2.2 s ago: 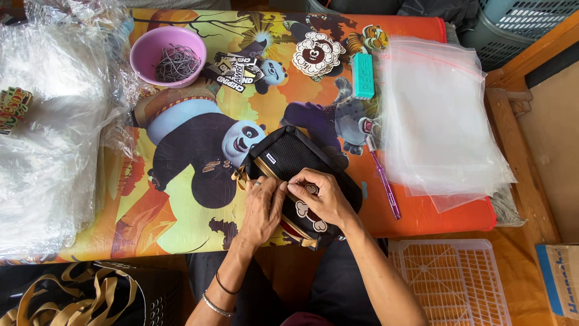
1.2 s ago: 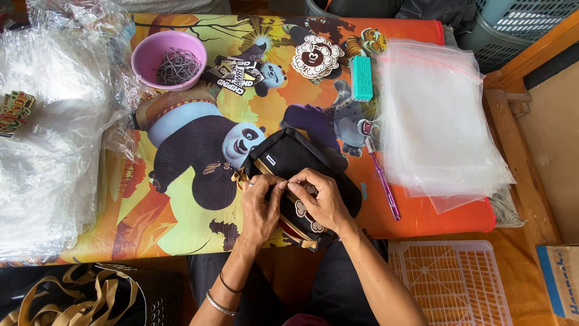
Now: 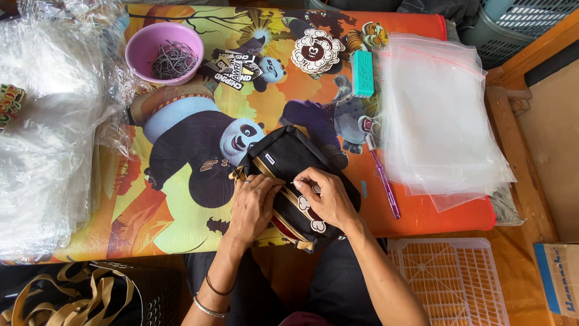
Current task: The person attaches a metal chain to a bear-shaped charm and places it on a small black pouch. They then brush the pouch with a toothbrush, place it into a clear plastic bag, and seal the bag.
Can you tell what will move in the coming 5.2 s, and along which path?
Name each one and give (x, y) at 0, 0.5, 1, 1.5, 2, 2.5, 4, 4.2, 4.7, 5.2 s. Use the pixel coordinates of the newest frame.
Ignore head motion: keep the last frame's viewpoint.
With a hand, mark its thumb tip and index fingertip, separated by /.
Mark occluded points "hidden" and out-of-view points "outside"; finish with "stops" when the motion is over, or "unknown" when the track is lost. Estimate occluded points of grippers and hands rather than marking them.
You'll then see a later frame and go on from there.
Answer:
right hand: (296, 181)/(294, 182) (289, 188)/(288, 188) (290, 189)/(288, 189) (290, 190)/(287, 190) (289, 188)/(287, 188) (290, 186)/(288, 187) (288, 189)/(289, 190) (287, 190)/(288, 191) stops

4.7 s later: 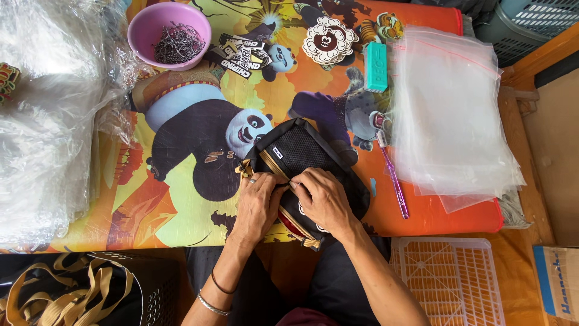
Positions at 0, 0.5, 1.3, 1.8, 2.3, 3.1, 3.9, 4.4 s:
brown and white bear charm with chain: (316, 210) (317, 211) (317, 208) (306, 206) (306, 203) (302, 203) (299, 196) (298, 197)
left hand: (287, 186)/(284, 185) (284, 187)/(287, 185) (287, 179)/(282, 171) (289, 172)/(285, 166) (300, 189)/(292, 175) (293, 181)/(294, 167) (278, 174)/(286, 169) (273, 178)/(272, 180)

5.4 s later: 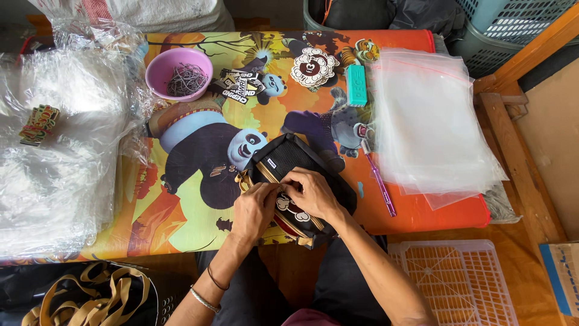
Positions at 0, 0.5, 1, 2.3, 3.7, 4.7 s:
brown and white bear charm with chain: (294, 203) (294, 203) (292, 200) (296, 200) (306, 184) (307, 186)
left hand: (275, 188)/(278, 188) (277, 190)/(278, 192) (278, 189)/(279, 192) (260, 187)/(242, 175) (268, 197)/(261, 170) (314, 220)/(305, 183)
right hand: (283, 187)/(282, 187) (288, 189)/(284, 184) (287, 193)/(284, 194) (307, 191)/(304, 184) (307, 208)/(302, 161) (366, 170)/(376, 159)

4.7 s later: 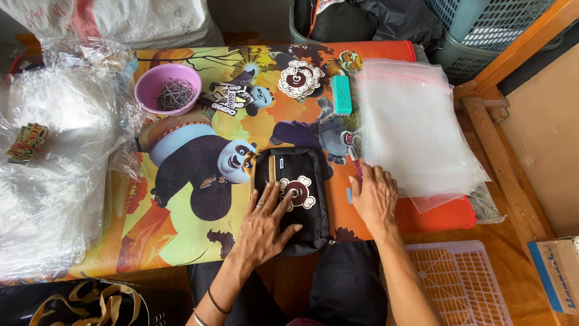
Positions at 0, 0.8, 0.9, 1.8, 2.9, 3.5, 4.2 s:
purple toothbrush: (361, 176) (304, 169) (307, 148) (302, 235) (358, 234) (357, 223) (319, 166)
left hand: (303, 227)/(293, 191) (288, 228)/(277, 201) (288, 228)/(276, 202) (286, 256)/(254, 201) (283, 251)/(262, 206) (284, 253)/(264, 206) (286, 244)/(270, 206)
right hand: (353, 176)/(362, 165) (300, 167)/(305, 170) (304, 145)/(310, 146) (305, 232)/(309, 233) (362, 234)/(361, 237) (360, 223)/(356, 221) (323, 169)/(322, 164)

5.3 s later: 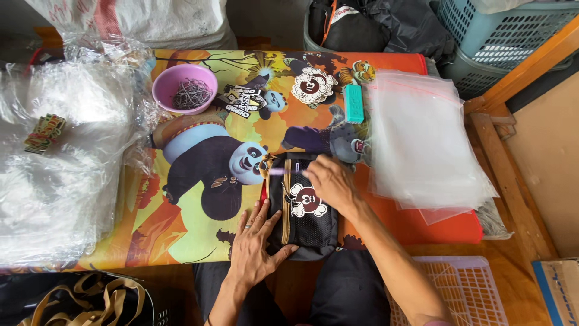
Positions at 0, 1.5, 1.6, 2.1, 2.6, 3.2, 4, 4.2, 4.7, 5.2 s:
purple toothbrush: (308, 173) (337, 203) (340, 190) (355, 201) (361, 200) (369, 225) (364, 190) (350, 173) (352, 143) (327, 150)
left hand: (297, 246)/(280, 210) (281, 222)/(267, 201) (281, 218)/(266, 193) (297, 231)/(286, 194) (297, 231)/(284, 193) (281, 214)/(285, 196) (282, 218)/(285, 197) (279, 221)/(285, 198) (279, 220)/(284, 200) (304, 205)/(291, 166)
right hand: (306, 172)/(314, 176) (341, 200)/(340, 202) (344, 193)/(346, 192) (361, 204)/(361, 205) (363, 202)/(365, 204) (378, 231)/(380, 231) (366, 194)/(370, 193) (352, 175)/(356, 175) (353, 145)/(356, 147) (330, 154)/(327, 150)

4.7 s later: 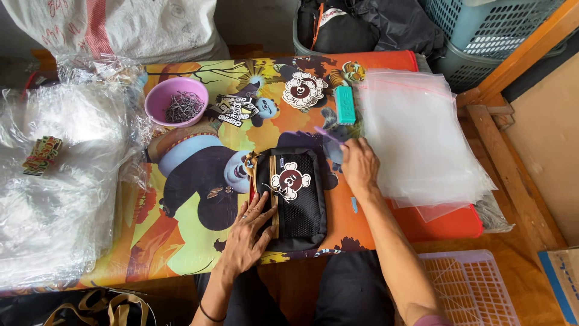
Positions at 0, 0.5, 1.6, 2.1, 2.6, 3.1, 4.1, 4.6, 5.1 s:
brown and white bear charm with chain: (290, 180) (290, 180) (290, 180) (290, 180) (295, 192) stops
purple toothbrush: (343, 145) (318, 153) (339, 152) (345, 162) (345, 162) (345, 162) (345, 162) (363, 158) (364, 160)
left hand: (272, 227)/(277, 206) (297, 210)/(282, 173) (295, 208)/(276, 176) (262, 196)/(251, 188) (254, 194)/(253, 196) (253, 194)/(253, 196) (258, 192)/(253, 195) stops
right hand: (343, 146)/(347, 148) (321, 157)/(317, 154) (342, 157)/(342, 155) (295, 188)/(293, 168) (312, 187)/(322, 175) (314, 185)/(317, 178) (349, 171)/(352, 170) (359, 168)/(365, 168) (447, 160)/(481, 161)

